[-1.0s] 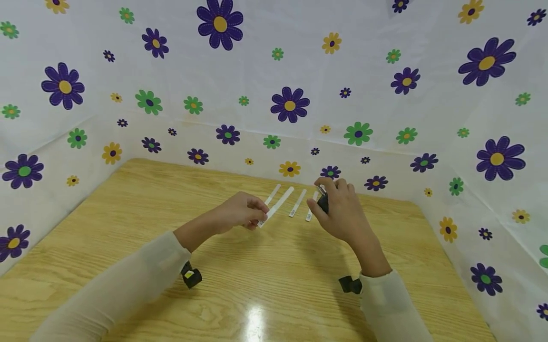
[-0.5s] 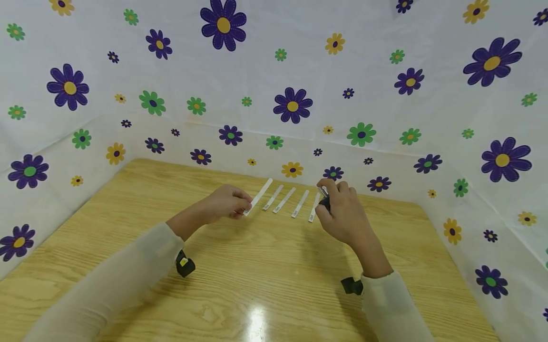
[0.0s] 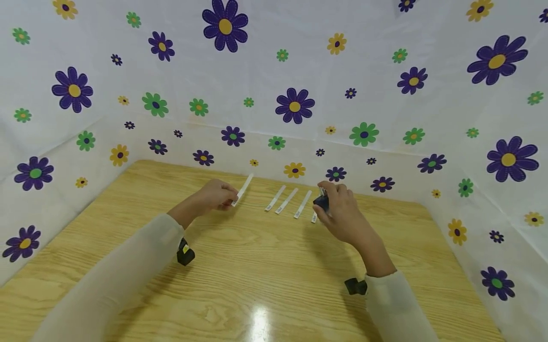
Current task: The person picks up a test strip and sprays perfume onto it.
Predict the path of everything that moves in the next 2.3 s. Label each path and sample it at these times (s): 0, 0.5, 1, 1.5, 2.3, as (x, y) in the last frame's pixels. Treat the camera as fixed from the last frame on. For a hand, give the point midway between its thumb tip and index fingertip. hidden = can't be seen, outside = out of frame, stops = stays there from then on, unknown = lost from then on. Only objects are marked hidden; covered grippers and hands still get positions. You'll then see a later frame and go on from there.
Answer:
small dark perfume bottle: (322, 202) (330, 201) (337, 204) stops
right hand: (317, 196) (324, 199) (333, 199) (337, 196) (339, 196)

